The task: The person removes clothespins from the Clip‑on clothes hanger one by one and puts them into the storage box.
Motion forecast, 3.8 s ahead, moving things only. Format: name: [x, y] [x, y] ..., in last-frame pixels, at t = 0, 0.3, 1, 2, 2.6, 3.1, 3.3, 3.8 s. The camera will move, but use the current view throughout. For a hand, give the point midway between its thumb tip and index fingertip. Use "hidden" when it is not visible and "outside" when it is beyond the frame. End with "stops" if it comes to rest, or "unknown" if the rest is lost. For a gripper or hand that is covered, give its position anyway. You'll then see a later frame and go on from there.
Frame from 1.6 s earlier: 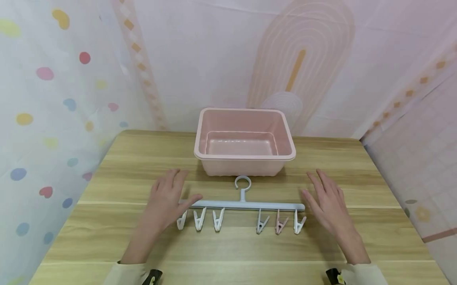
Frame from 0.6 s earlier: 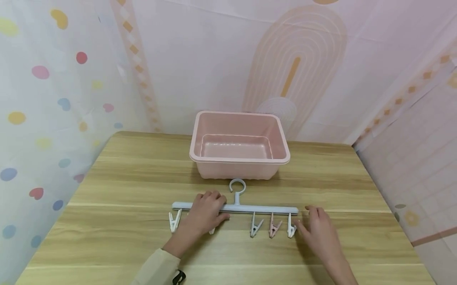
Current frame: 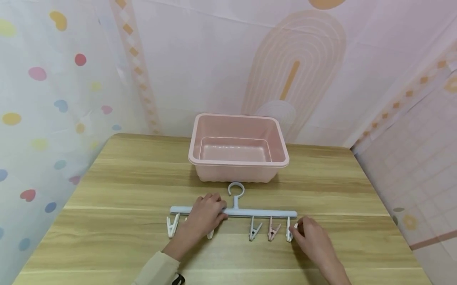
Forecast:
light blue clip-on hanger: [235, 212] [234, 212] [234, 214] [232, 228] [227, 229] [219, 227] [216, 223] [218, 221]
white clothespin: [290, 231] [290, 233] [294, 231] [312, 224] [312, 219] [309, 213] stops
pink clothespin: [273, 231] [273, 232] [275, 227] hidden [275, 228] [272, 224] [267, 218] [269, 217]
gray-blue clothespin: [253, 230] [254, 231] [256, 232] [257, 233] [251, 233] [247, 231] [244, 225] [245, 225]
left hand: [216, 212] [215, 213] [215, 215] [216, 229] [213, 232] [204, 229] [202, 226] [201, 224]
right hand: [282, 227] [282, 227] [286, 221] [294, 222] [292, 219] unknown

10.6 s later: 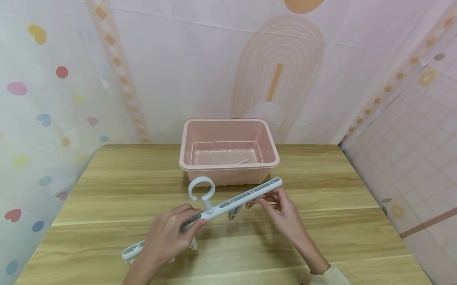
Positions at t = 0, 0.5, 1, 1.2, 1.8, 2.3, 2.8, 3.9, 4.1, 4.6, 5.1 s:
light blue clip-on hanger: hidden [210, 213] [208, 213] [208, 214] [206, 212] [207, 212] [207, 211] [207, 213] [204, 215] [200, 210] [200, 212]
pink clothespin: hidden [256, 209] [264, 205] [265, 206] [266, 197] [268, 196] [269, 196] [268, 197] [267, 200] [275, 194] [279, 185]

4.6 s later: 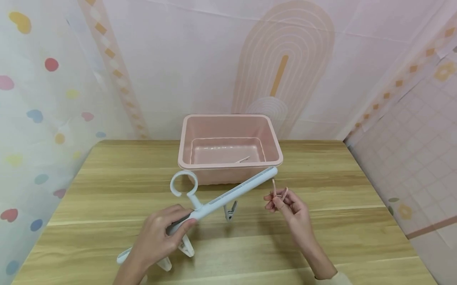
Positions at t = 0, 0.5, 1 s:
pink clothespin: [278, 195] [283, 186] [275, 174]
right hand: [261, 195] [266, 187] [261, 175]

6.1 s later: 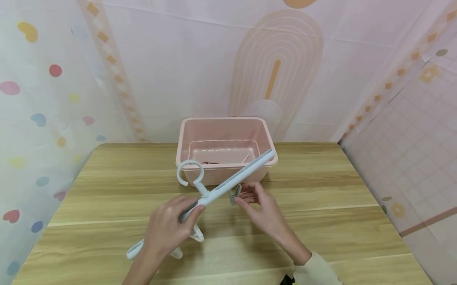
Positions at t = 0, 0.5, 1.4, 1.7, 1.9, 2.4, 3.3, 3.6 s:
light blue clip-on hanger: hidden [208, 198] [212, 206] [206, 206] [204, 206] [207, 205] [198, 201] [195, 205]
gray-blue clothespin: hidden [237, 197] [246, 202] [246, 198] [247, 197] [247, 197] [256, 187] [260, 173]

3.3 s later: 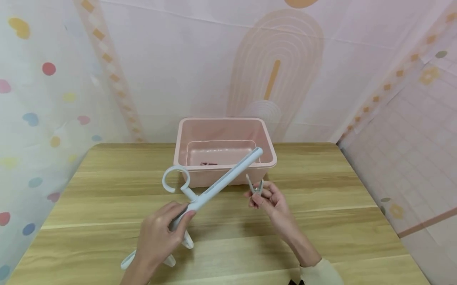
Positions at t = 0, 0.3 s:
gray-blue clothespin: [256, 188] [259, 175]
right hand: [242, 190] [247, 178]

